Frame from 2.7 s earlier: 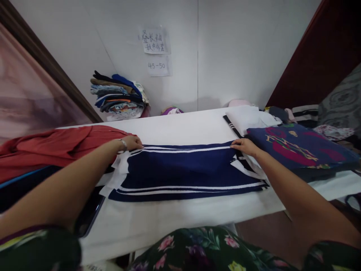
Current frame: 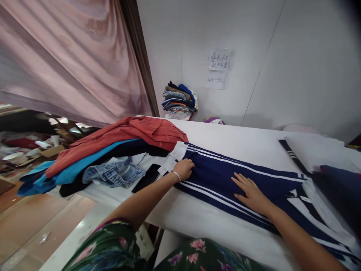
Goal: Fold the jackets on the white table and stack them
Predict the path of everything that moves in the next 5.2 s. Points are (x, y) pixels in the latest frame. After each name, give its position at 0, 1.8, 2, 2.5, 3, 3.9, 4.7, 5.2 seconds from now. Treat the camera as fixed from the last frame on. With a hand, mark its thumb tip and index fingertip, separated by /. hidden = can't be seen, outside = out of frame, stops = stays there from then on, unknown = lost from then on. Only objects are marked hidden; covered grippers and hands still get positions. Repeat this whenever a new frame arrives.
navy jacket with white trim: (237, 188) (222, 177) (221, 176) (239, 187) (242, 192) (246, 190) (242, 191) (234, 186)
left hand: (192, 167)/(195, 168) (201, 165)/(202, 159) (203, 177)/(203, 165) (211, 186)/(212, 173) (213, 189)/(213, 175) unknown
right hand: (235, 192)/(229, 178) outside (339, 219)/(338, 217) (358, 237)/(356, 232) (256, 184)/(255, 166) (218, 175)/(218, 168) (201, 175)/(201, 167) (196, 164)/(199, 157)

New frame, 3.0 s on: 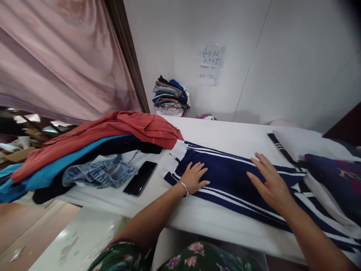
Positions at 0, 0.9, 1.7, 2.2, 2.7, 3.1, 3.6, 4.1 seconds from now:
navy jacket with white trim: (237, 183) (240, 182) (237, 183) (228, 179) (219, 178) (220, 178) (229, 178) (233, 179)
right hand: (250, 174)/(249, 157) (213, 169)/(213, 163) (197, 169)/(196, 162) (191, 159)/(193, 152) (237, 181)/(238, 169) (253, 178)/(256, 166) (229, 164)/(231, 157) (209, 170)/(210, 161)

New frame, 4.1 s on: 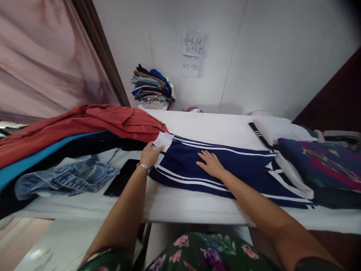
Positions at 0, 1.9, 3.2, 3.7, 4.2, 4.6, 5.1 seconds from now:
navy jacket with white trim: (219, 168) (253, 170) (206, 168) stops
left hand: (163, 146)/(160, 144) (274, 177)/(263, 163) (186, 152)/(181, 149) (188, 151)/(181, 142) (193, 147)/(189, 142) stops
right hand: (196, 162)/(197, 153) (309, 165)/(281, 161) (236, 166)/(235, 157) (242, 159)/(246, 151) (236, 144)/(238, 149) (228, 145)/(229, 138) (220, 154)/(219, 147)

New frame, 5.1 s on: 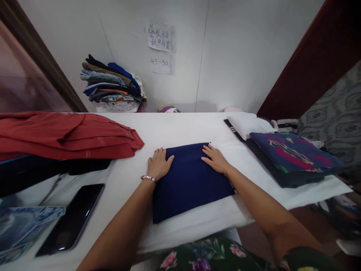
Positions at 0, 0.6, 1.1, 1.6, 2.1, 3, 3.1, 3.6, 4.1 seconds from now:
navy jacket with white trim: (190, 177) (191, 175) (191, 175) (194, 174) (190, 164) (188, 164) stops
left hand: (172, 156)/(167, 149) (171, 156)/(167, 150) (176, 166)/(170, 158) (168, 161)/(158, 155) (166, 148)/(158, 139) (169, 160)/(154, 152) (169, 161)/(154, 153) (169, 169)/(152, 157) (168, 169)/(152, 158)
right hand: (201, 157)/(200, 150) (237, 175)/(234, 171) (233, 179)/(230, 176) unknown

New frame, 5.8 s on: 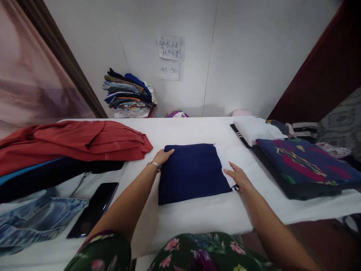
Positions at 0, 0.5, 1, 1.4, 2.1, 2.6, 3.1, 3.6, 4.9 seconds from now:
left hand: (173, 151)/(168, 152) (173, 151)/(167, 151) (172, 149)/(166, 151) (173, 150)/(167, 150) (171, 167)/(169, 166) (175, 179)/(177, 177) (176, 181)/(177, 178) (178, 187)/(180, 181) (166, 168)/(160, 160)
right hand: (223, 169)/(224, 161) (223, 168)/(226, 159) (198, 153)/(199, 147) (210, 151)/(212, 145) unknown

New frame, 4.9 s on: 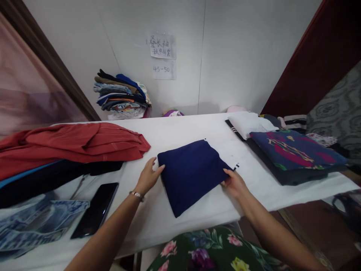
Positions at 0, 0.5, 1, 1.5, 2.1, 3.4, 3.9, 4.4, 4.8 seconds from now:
navy jacket with white trim: (193, 173) (217, 162) (219, 161) (218, 163) (216, 163) (217, 166) (216, 165) (216, 164) (208, 163)
left hand: (165, 165)/(158, 158) (187, 170)/(185, 168) (196, 173)/(192, 167) (194, 175)/(186, 178) (196, 151)/(194, 155) (208, 155)/(200, 148) (205, 154)/(199, 147) (195, 164)/(191, 156) (181, 154)/(180, 152)
right hand: (222, 169)/(223, 164) (236, 144)/(238, 137) (254, 181)/(255, 173) (247, 193)/(248, 178) (235, 148)/(238, 144) (220, 145)/(221, 140) (240, 165)/(239, 160) (239, 167)/(234, 171) (226, 176)/(223, 174)

